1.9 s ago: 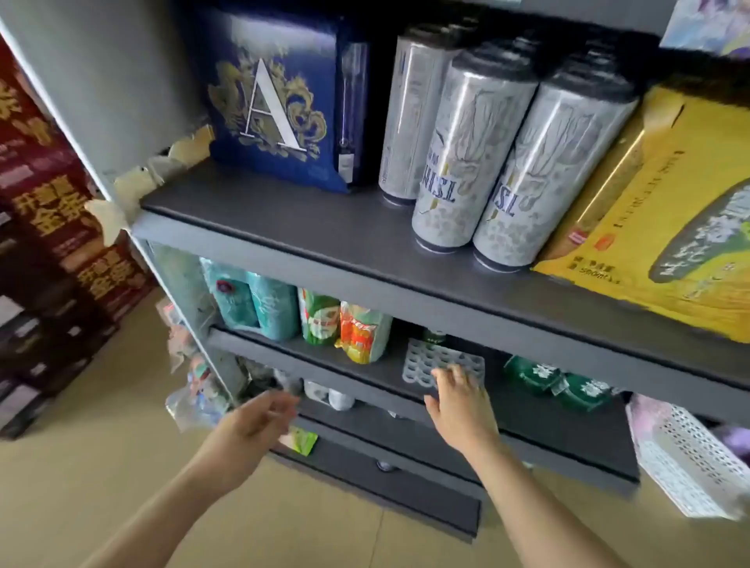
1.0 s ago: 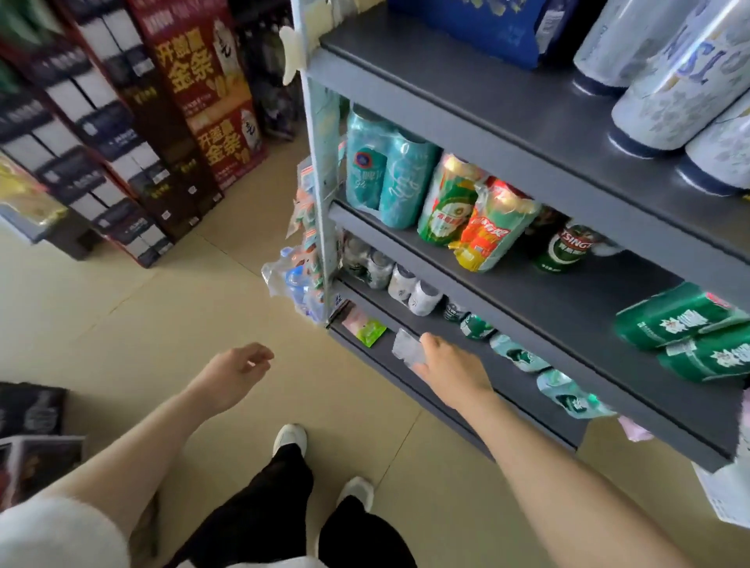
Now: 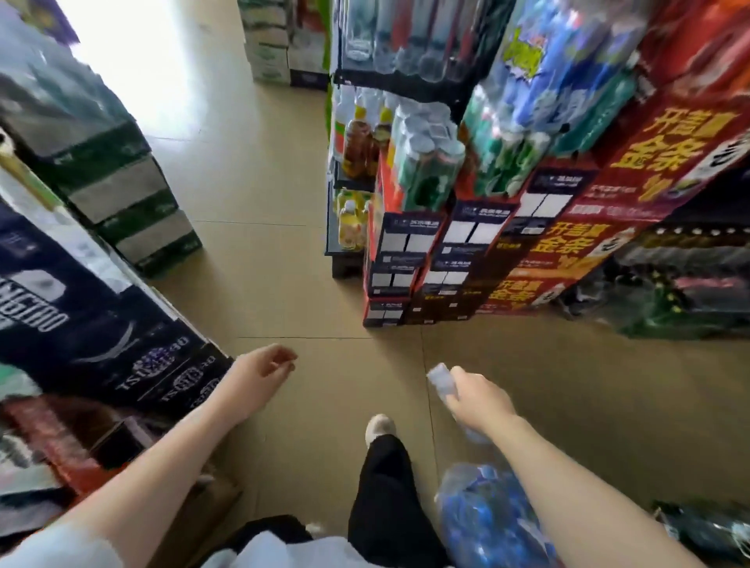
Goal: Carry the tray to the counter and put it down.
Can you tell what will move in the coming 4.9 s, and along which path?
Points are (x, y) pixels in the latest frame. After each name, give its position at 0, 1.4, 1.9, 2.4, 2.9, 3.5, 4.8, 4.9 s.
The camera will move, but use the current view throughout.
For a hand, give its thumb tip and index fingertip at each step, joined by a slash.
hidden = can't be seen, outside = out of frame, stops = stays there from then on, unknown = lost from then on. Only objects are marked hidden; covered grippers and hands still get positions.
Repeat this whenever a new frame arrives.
transparent plastic tray with holes: (445, 384) (257, 104) (174, 23) outside outside outside outside outside
left hand: (289, 366)/(296, 360) (157, 45)/(160, 45) (94, 1)/(96, 4) outside outside outside outside outside
right hand: (451, 391)/(456, 386) (240, 60)/(243, 61) outside outside outside outside outside outside

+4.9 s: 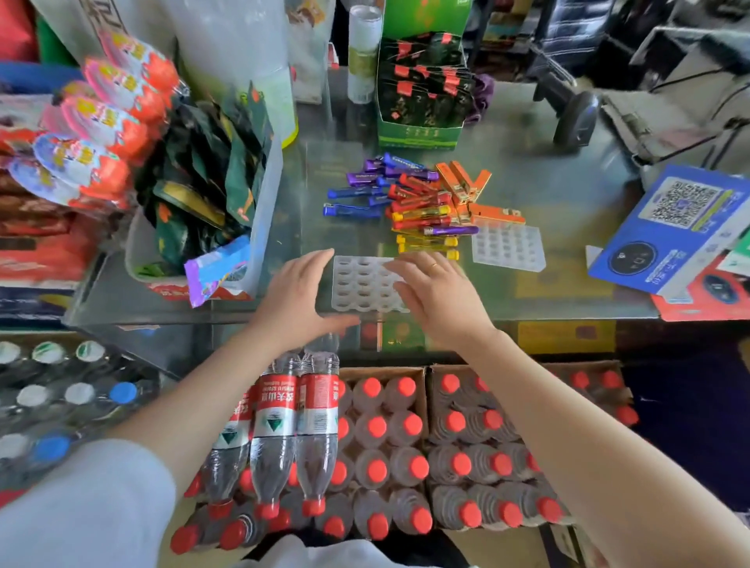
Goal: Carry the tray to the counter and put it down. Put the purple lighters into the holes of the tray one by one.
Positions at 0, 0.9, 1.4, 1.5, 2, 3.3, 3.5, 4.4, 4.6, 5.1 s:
purple lighter: (451, 231) (426, 224) (376, 239) (373, 237) (359, 246) (350, 226) stops
purple lighter: (368, 179) (368, 179) (368, 179) (368, 179) (368, 179) (357, 186) (357, 183) (394, 228) (389, 245) (374, 259)
left hand: (359, 319)/(331, 248) (383, 317)/(358, 255) (363, 318)/(353, 250) (362, 318)/(347, 247) (367, 319)/(355, 244) (354, 293)/(343, 234) (356, 289)/(344, 233) (355, 299)/(341, 237) (360, 305)/(342, 244) (364, 308)/(344, 246)
right hand: (397, 279)/(391, 266) (429, 216)/(429, 208) (375, 242)/(376, 218) (370, 238)/(372, 218) (343, 241)/(363, 232) (359, 180)/(353, 176) (369, 166)/(359, 164) (385, 217)/(385, 212) (380, 253)/(371, 241) (361, 261)/(365, 252)

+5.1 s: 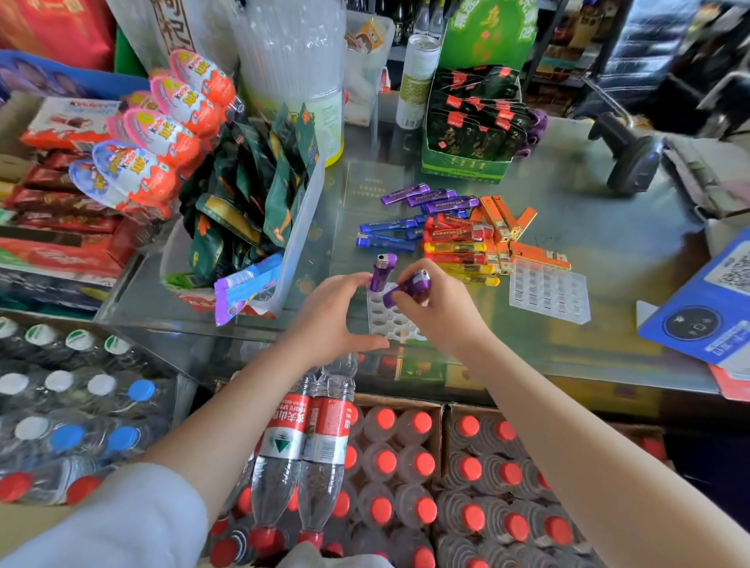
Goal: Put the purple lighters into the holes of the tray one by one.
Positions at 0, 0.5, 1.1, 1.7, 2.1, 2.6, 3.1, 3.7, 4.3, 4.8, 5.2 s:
purple lighter: (405, 289) (381, 276) (386, 267) (384, 260) stops
purple lighter: (450, 205) (450, 205) (450, 205) (445, 201) (445, 193) (410, 285) (387, 289) (383, 270) stops
purple lighter: (404, 193) (404, 193) (404, 193) (404, 193) (404, 193) (404, 193) (404, 193) (404, 193) (399, 195) (445, 236) (393, 286)
left hand: (390, 340)/(376, 272) (389, 339)/(378, 268) (390, 326)/(382, 259) (396, 317)/(390, 255) (393, 319)/(389, 251) (398, 341)/(374, 277) (398, 336)/(380, 274) (389, 317)/(381, 252) (387, 314)/(388, 257) (389, 323)/(381, 256) (386, 329)/(376, 266)
right hand: (393, 292)/(398, 283) (383, 282)/(390, 261) (389, 273)/(399, 262) (453, 204)/(449, 191) (444, 202)/(449, 192) (409, 287)/(423, 264) (390, 290)/(390, 276) (437, 187)/(428, 195) (408, 191)/(405, 185) (450, 238)/(441, 226) (396, 289)/(404, 276)

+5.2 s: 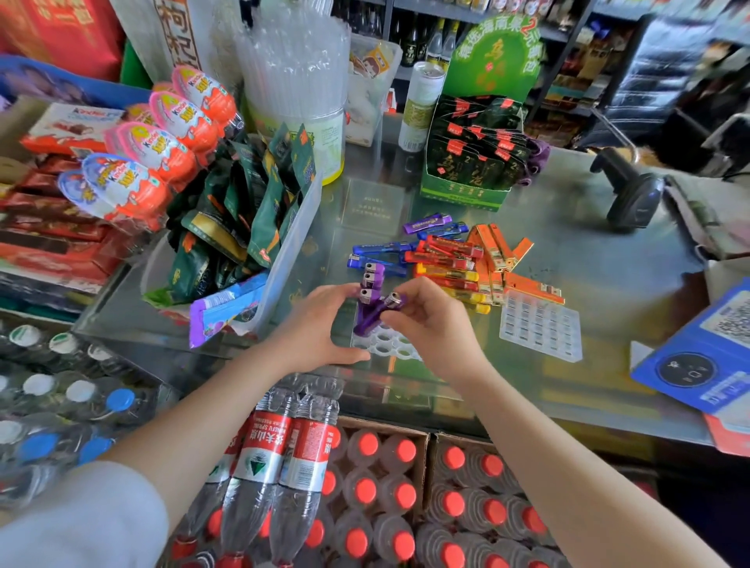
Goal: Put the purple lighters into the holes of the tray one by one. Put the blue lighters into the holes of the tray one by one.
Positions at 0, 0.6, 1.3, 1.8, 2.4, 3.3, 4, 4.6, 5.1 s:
purple lighter: (428, 223) (428, 223) (428, 223) (417, 223) (411, 239) (368, 331) (359, 337) stops
blue lighter: (377, 265) (377, 265) (377, 265) (377, 265) (377, 265) (377, 265) (377, 265) (385, 250) (395, 292)
left hand: (371, 355)/(365, 289) (371, 354)/(362, 292) (371, 353)/(368, 292) (373, 355)/(369, 291) (374, 355)/(369, 288) (369, 356)/(363, 294) (370, 348)/(366, 299) (363, 356)/(359, 280) (366, 371)/(362, 292)
right hand: (381, 316)/(390, 304) (378, 312)/(387, 304) (395, 287)/(407, 290) (442, 222)/(417, 214) (420, 245)/(415, 239) (378, 328)/(380, 309) (393, 260)/(393, 268) (390, 254)/(385, 244) (397, 293)/(396, 292)

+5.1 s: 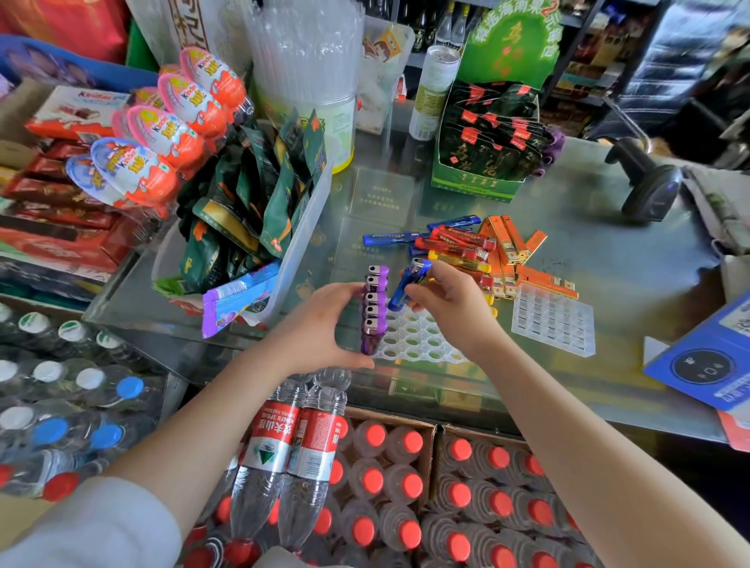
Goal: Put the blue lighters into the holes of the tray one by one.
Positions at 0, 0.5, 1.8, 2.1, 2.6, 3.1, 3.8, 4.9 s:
blue lighter: (408, 285) (397, 288) (401, 269) stops
blue lighter: (394, 239) (394, 239) (441, 255) (437, 297) (408, 296) (401, 289) (394, 290) (401, 280)
left hand: (377, 364)/(372, 284) (378, 366)/(373, 295) (377, 357)/(366, 292) (379, 356)/(363, 292) (379, 359)/(364, 292) (378, 354)/(364, 294) (377, 353)/(367, 293) (387, 337)/(388, 269)
right hand: (409, 285)/(408, 284) (395, 293)/(393, 287) (454, 253)/(447, 246) (429, 305)/(421, 284) (402, 301)/(409, 298) (400, 291)/(415, 302) (392, 300)/(414, 302) (471, 217)/(454, 209)

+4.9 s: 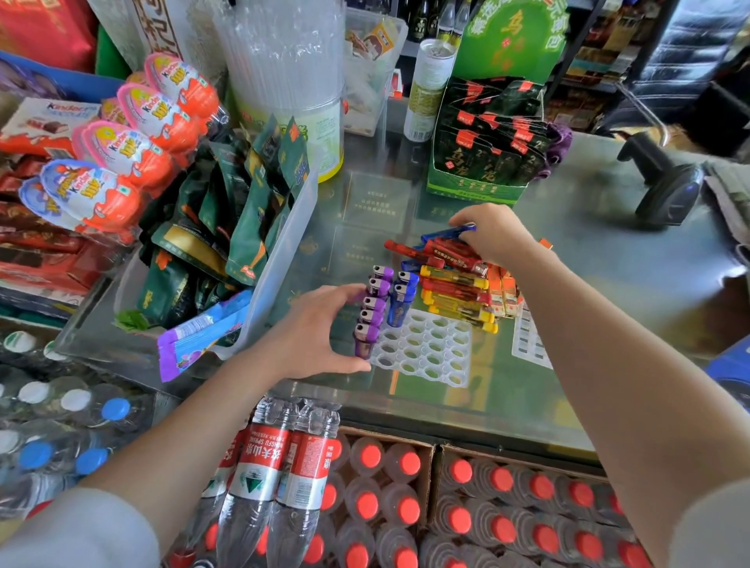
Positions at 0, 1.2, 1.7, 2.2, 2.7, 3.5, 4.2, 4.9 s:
blue lighter: (449, 233) (414, 346) (395, 338) (385, 327) (383, 321) stops
blue lighter: hidden (419, 246) (419, 246) (419, 246) (419, 246) (449, 241) (424, 328) (385, 345)
left hand: (374, 365)/(375, 289) (371, 401)/(358, 315) (372, 401)/(362, 318) (371, 385)/(366, 310) (364, 371)/(364, 295) (364, 373)/(361, 292) (370, 394)/(359, 316) (365, 386)/(354, 309)
right hand: (467, 227)/(450, 218) (418, 343)/(425, 320) (400, 336)/(393, 313) (376, 335)/(392, 312) (440, 229)/(426, 233) (455, 228)/(467, 217) (428, 344)/(424, 334) (380, 354)/(386, 352)

